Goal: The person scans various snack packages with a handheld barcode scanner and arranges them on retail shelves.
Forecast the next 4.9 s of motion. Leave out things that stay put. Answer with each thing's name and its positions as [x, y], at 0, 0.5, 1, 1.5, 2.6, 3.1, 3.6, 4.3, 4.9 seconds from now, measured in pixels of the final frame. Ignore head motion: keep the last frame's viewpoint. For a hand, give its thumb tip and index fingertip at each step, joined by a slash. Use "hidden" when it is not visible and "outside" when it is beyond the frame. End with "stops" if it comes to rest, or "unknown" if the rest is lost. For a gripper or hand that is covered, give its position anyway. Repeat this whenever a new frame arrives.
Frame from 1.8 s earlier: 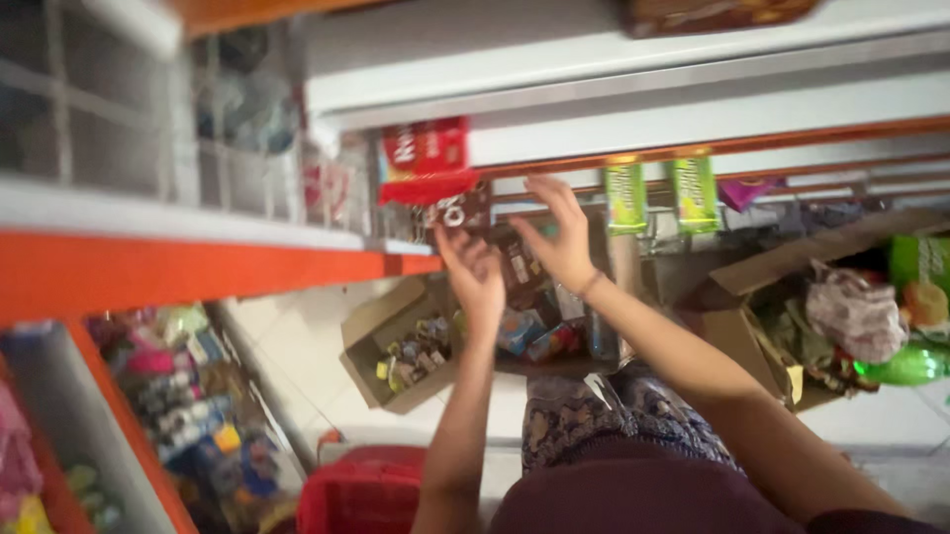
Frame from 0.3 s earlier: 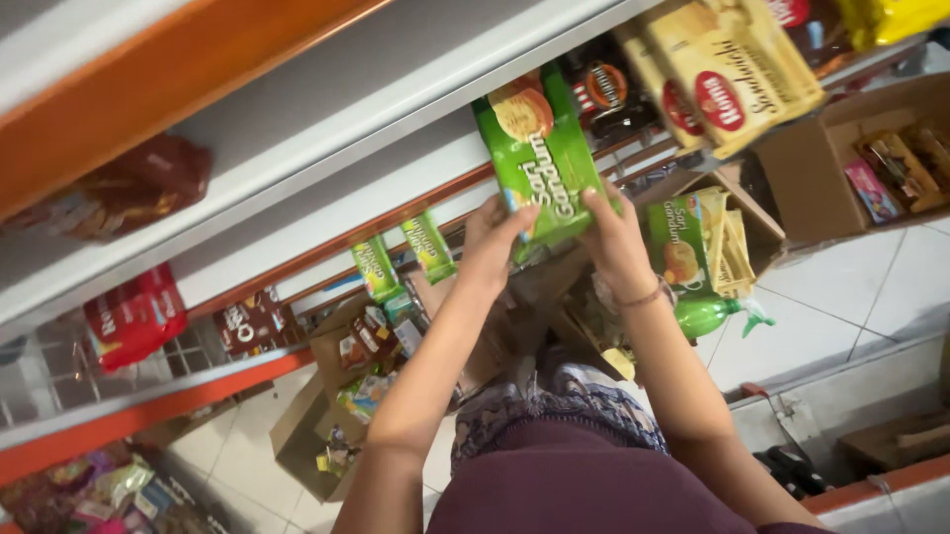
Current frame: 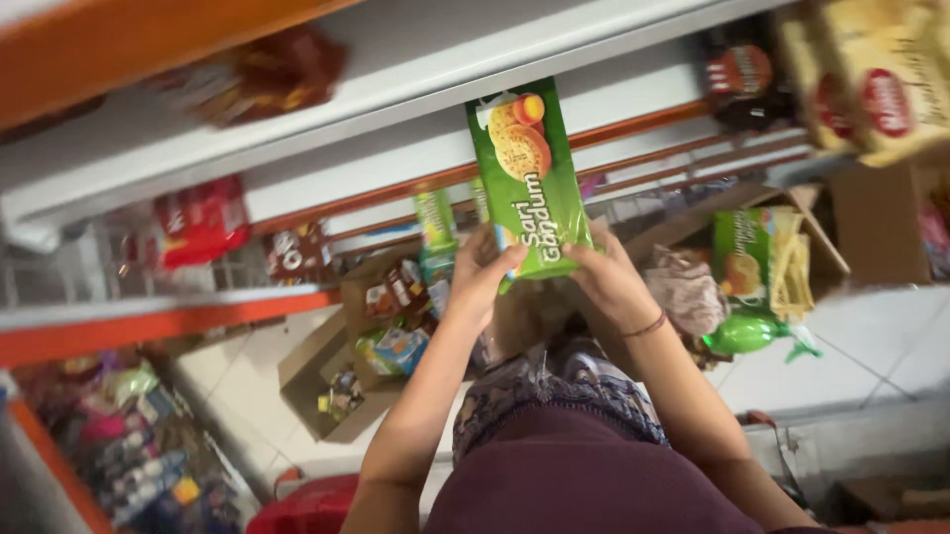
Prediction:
green Sari Gandum biscuit pack: [528, 181] [358, 219] [276, 220] [250, 228] [262, 218] stops
stack of yellow Roma Sandwichi packs: [876, 77] [876, 77] [876, 77] [876, 77] [876, 77] [876, 77] [886, 78] [850, 114] [677, 193]
left hand: [523, 246]/[513, 216] [361, 285]/[343, 256] [197, 256]/[209, 246] [219, 249]/[217, 241] [435, 255]/[431, 244] [731, 212]/[719, 188] [815, 131]/[811, 136] [770, 189]/[741, 163] [617, 295]/[605, 232]
right hand: [567, 249]/[556, 222] [397, 265]/[396, 243] [303, 242]/[316, 215] [271, 238]/[273, 215] [545, 259]/[562, 231] [872, 195]/[888, 190] [875, 165]/[882, 151] [836, 200]/[807, 178] [697, 239]/[649, 222]

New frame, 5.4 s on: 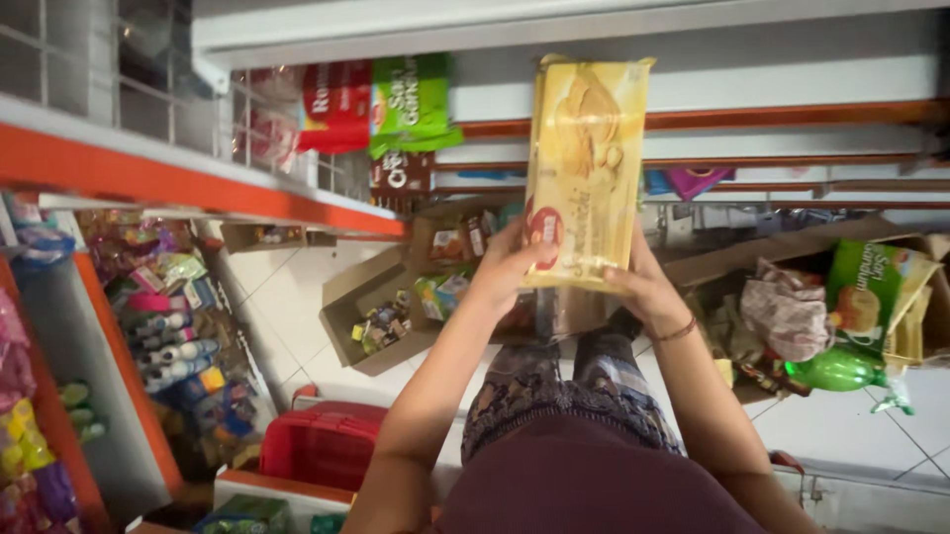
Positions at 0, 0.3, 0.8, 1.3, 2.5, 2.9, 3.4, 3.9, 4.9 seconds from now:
green Sari Gandum biscuit pack: [411, 104] [411, 104] [411, 104] [411, 104] [411, 104] [411, 104] [395, 120] [379, 119] [385, 121]
stack of yellow Roma Sandwichi packs: [588, 172] [541, 160] [526, 155] [530, 158] [524, 161] [520, 133] [494, 132] [481, 122] [480, 119]
left hand: [551, 250]/[550, 214] [514, 249]/[521, 202] [514, 255]/[514, 195] [512, 257]/[491, 187] [479, 219]/[484, 186] [439, 164]/[453, 156] [430, 140]/[448, 142] [439, 159]/[446, 161] [449, 163]/[454, 173]
right hand: [603, 271]/[610, 196] [567, 241]/[583, 167] [570, 208]/[573, 157] [575, 215]/[580, 170] [556, 227]/[543, 200] [560, 174]/[557, 169] [533, 175]/[537, 156] [523, 146]/[520, 140] [511, 137]/[516, 129]

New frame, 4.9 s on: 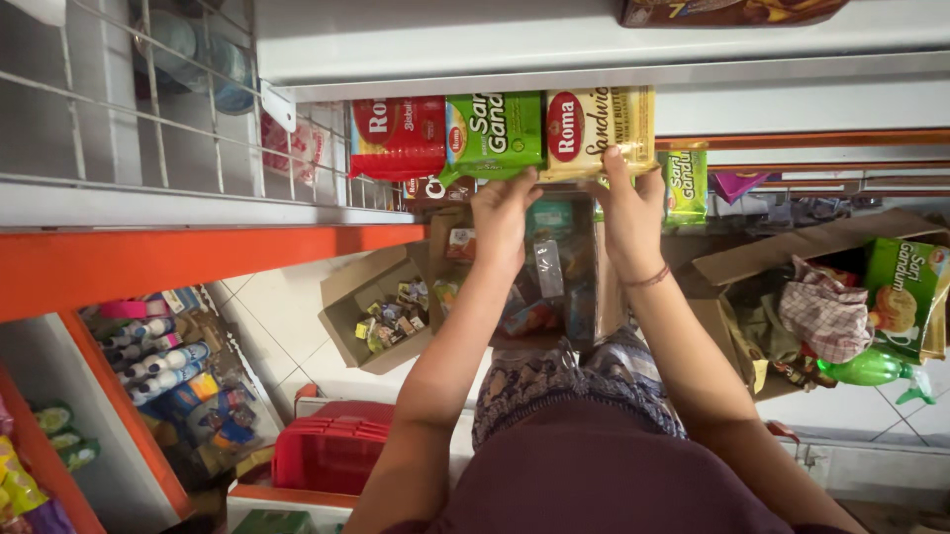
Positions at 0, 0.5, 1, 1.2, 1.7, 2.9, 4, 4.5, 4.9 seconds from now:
green Sari Gandum biscuit pack: [493, 135] [507, 128] [519, 144] stops
stack of yellow Roma Sandwichi packs: [598, 132] [609, 128] [609, 114] stops
green Sari Gandum biscuit pack: [904, 292] [904, 292] [904, 292] [904, 292] [904, 292] [941, 322] outside outside outside
pink checkered cloth: [824, 310] [824, 310] [824, 310] [824, 310] [824, 310] [824, 310] [799, 291] [874, 290] [885, 310]
left hand: [528, 172]/[532, 183] [535, 167]/[538, 164] [602, 247]/[589, 223] [662, 282]/[653, 252] [789, 340]/[790, 321] [872, 318]/[847, 296] [768, 318]/[795, 274] [848, 306]/[861, 263] [764, 273]/[750, 264]
right hand: [615, 149]/[612, 138] [624, 145]/[649, 119] [685, 209]/[703, 179] [716, 277]/[730, 255] [822, 402]/[834, 394] [899, 353]/[920, 345] outside/[941, 390] outside/[932, 409] [947, 416]/[909, 382]

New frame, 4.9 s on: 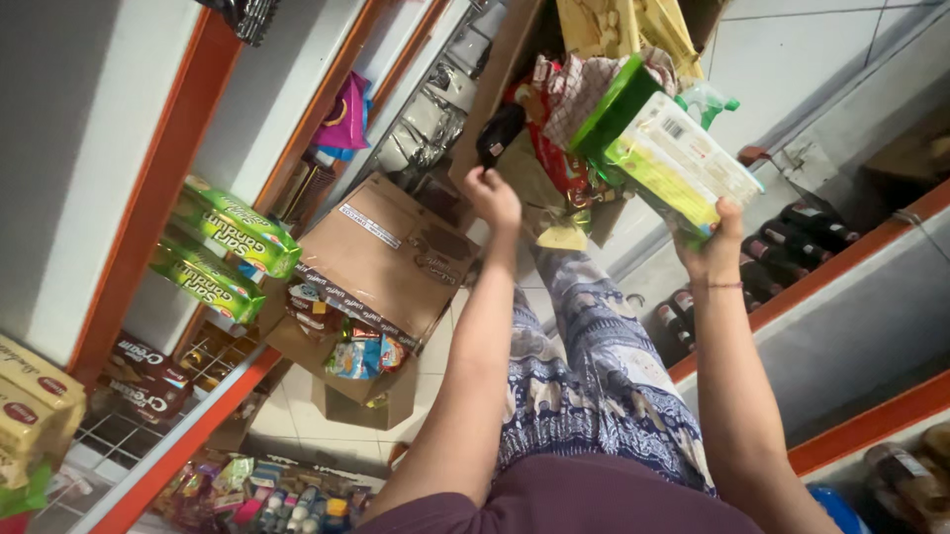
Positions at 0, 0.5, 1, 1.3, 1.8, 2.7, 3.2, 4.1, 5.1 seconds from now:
green Sari Gandum biscuit pack: [665, 151] [640, 158] [636, 151] [580, 190] [425, 283] [170, 513] [113, 533] [9, 503] outside
black handheld barcode scanner: [499, 132] [508, 127] [450, 149] [479, 287] [290, 397] outside outside outside outside
left hand: [487, 160]/[475, 157] [535, 138]/[525, 129] [482, 163]/[481, 162] [518, 300]/[509, 272] [354, 385]/[352, 367] [168, 523]/[148, 468] [173, 512]/[153, 484] outside/[76, 531] [74, 520]/[33, 490]
right hand: [722, 202]/[698, 162] [696, 199]/[677, 166] [690, 199]/[689, 162] [631, 230]/[646, 192] [476, 321]/[505, 279] outside outside [51, 530]/[14, 474] [22, 479]/outside

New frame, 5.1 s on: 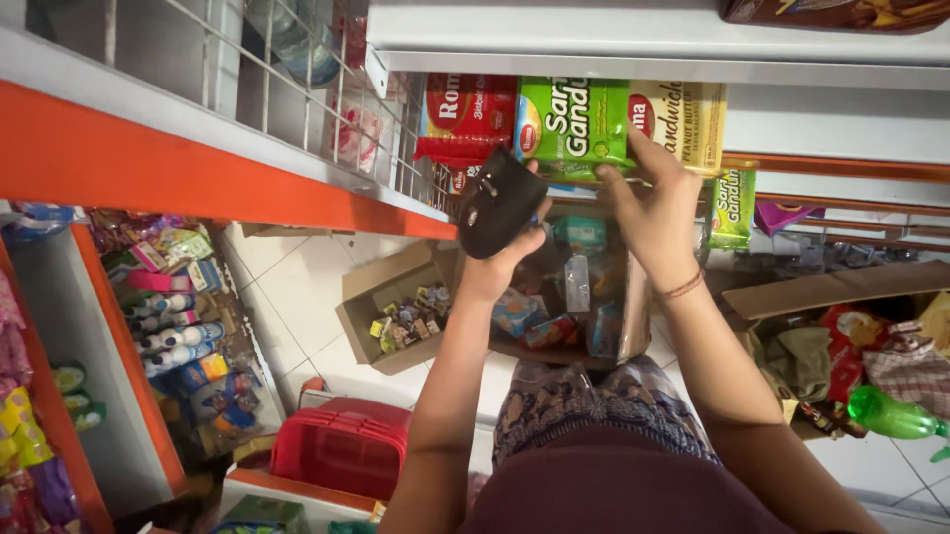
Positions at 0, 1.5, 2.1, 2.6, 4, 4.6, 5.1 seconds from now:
green Sari Gandum biscuit pack: [574, 126] [607, 163] stops
black handheld barcode scanner: [500, 205] [798, 377] [867, 374] [853, 335] outside [940, 411] [783, 354]
red Roma biscuit pack: [852, 341] [852, 341] [873, 366] [916, 356] outside [942, 412] [874, 384]
left hand: [539, 233]/[518, 170] [797, 409]/[786, 396] [865, 401]/[862, 385] [850, 366]/[852, 356] outside [938, 446]/[929, 415] [800, 407]/[807, 366]
right hand: [605, 169]/[630, 127] [886, 428]/[894, 418] [856, 394]/[864, 399] [893, 381]/[934, 381] outside outside [849, 430]/[931, 420]

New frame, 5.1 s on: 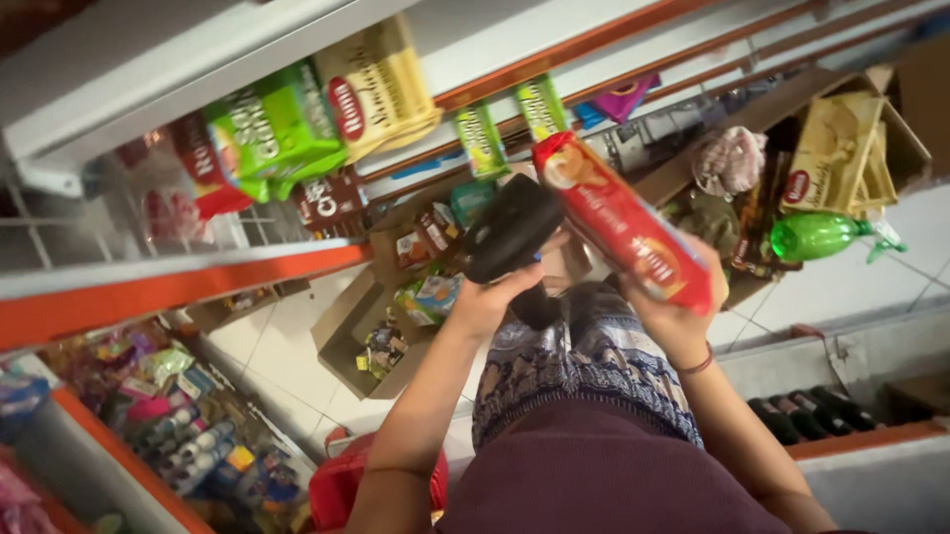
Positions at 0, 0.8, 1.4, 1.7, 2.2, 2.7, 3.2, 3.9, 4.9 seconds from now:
black handheld barcode scanner: [514, 234] [356, 311] [170, 412] [174, 366] [187, 335] [190, 295] [211, 272] [331, 275] [706, 214]
red Roma biscuit pack: [623, 223] [422, 252] [218, 249] [180, 215] [152, 201] [168, 179] [175, 178] [169, 173] hidden
green spray bottle: [818, 236] [818, 236] [818, 236] [818, 236] [818, 236] [818, 236] [818, 236] [818, 236] [731, 258]
left hand: [543, 275]/[545, 235] [370, 339]/[364, 272] [190, 426]/[191, 362] [197, 364]/[173, 324] [213, 315]/[175, 290] [218, 279]/[175, 260] [238, 264]/[215, 253] [360, 281]/[355, 273] [713, 242]/[704, 234]
right hand: [626, 274]/[681, 233] [480, 323]/[464, 236] [250, 301]/[248, 240] [200, 267]/[203, 217] [181, 260]/[179, 229] [196, 219]/[191, 223] [195, 206]/[194, 211] [399, 239]/[395, 216] [753, 250]/[786, 238]

